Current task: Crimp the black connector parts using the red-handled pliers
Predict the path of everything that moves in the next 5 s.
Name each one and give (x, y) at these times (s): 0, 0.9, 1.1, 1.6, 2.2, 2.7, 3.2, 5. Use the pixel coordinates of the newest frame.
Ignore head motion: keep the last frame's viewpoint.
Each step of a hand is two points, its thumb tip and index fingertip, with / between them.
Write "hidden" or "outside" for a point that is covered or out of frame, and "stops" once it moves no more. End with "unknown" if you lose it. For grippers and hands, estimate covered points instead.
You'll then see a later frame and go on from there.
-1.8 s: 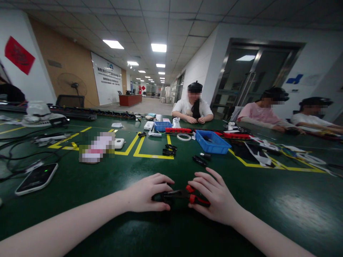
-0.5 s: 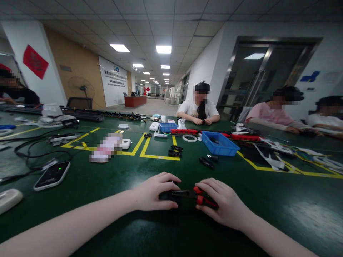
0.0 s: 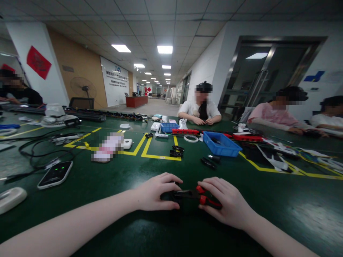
red-handled pliers: (199, 196) (199, 195) (199, 195) (199, 194) (198, 194) (197, 196) (196, 196) (202, 178)
black connector part: (171, 197) (171, 197) (171, 197) (171, 196) (171, 196) (171, 197) (171, 197) (164, 188)
left hand: (178, 209)/(183, 194) (178, 210)/(182, 196) (179, 210)/(182, 196) (179, 210)/(182, 196) (179, 210)/(182, 196) (177, 210)/(181, 196) (176, 209)/(180, 194) outside
right hand: (201, 202)/(198, 185) (201, 202)/(198, 184) (201, 202)/(198, 183) (201, 199)/(198, 182) (201, 199)/(198, 182) (200, 202)/(196, 185) (200, 201)/(195, 184) (205, 184)/(204, 172)

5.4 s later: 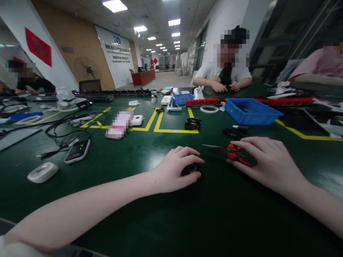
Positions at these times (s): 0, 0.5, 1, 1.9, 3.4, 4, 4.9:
red-handled pliers: (229, 152) (231, 156) (226, 158) (225, 170) (223, 174) stops
black connector part: (190, 169) (199, 166) (193, 167) (190, 169) (193, 177) stops
left hand: (199, 173)/(205, 164) (193, 170)/(201, 174) (189, 163)/(201, 166) (197, 177)/(198, 165) (204, 190)/(204, 172) (203, 187)/(205, 170) (205, 187)/(205, 169)
right hand: (234, 157)/(233, 145) (233, 160)/(238, 152) (233, 162)/(237, 162) (232, 171)/(224, 158) (223, 180)/(222, 164) stops

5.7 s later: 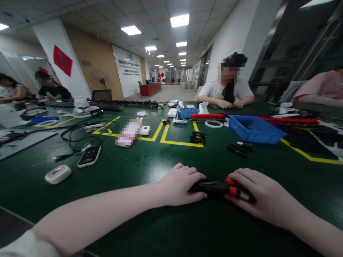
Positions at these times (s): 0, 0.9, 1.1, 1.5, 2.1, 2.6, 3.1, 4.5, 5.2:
black connector part: (199, 187) (199, 186) (199, 183) (199, 186) (199, 187) (198, 187) (197, 186) (196, 183) (195, 181)
left hand: (207, 198)/(206, 182) (213, 207)/(188, 186) (213, 208)/(185, 189) (209, 208)/(211, 174) (211, 203)/(208, 174) (210, 209)/(210, 174) (210, 206)/(208, 173) (212, 199)/(206, 175) (207, 196)/(204, 169)
right hand: (229, 194)/(227, 181) (227, 196)/(224, 183) (227, 196)/(225, 184) (228, 196)/(226, 185) (235, 194)/(227, 183) (237, 196)/(228, 185) (236, 196)/(226, 184) (238, 191)/(228, 179) (238, 188)/(228, 174)

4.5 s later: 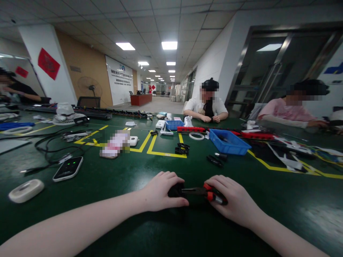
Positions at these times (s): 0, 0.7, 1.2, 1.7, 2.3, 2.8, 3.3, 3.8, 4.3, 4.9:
left hand: (189, 206)/(185, 183) (185, 203)/(184, 178) (178, 201)/(187, 176) (184, 202)/(177, 190) (176, 202)/(182, 190) (173, 199)/(182, 187) (176, 198)/(183, 188) (180, 198)/(186, 187) (182, 198)/(187, 186) (185, 205)/(186, 190)
right hand: (212, 197)/(204, 186) (212, 194)/(204, 181) (211, 194)/(203, 181) (211, 195)/(203, 182) (205, 200)/(203, 185) (204, 201)/(203, 185) (207, 194)/(201, 181) (206, 197)/(201, 182) (205, 199)/(202, 187) (206, 202)/(200, 182)

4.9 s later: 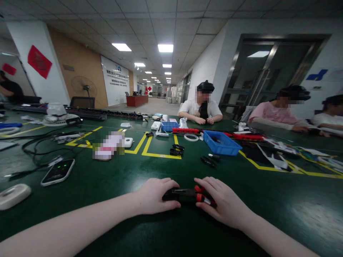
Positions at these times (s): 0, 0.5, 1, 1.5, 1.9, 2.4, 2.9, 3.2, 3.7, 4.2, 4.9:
right hand: (198, 202)/(193, 182) (199, 200)/(196, 186) (199, 198)/(198, 184) (203, 194)/(198, 182) (208, 196)/(197, 187) (205, 201)/(196, 190) (205, 201)/(196, 191) (205, 201)/(196, 191) (204, 201)/(196, 191) (204, 201)/(196, 192) (204, 200)/(196, 189)

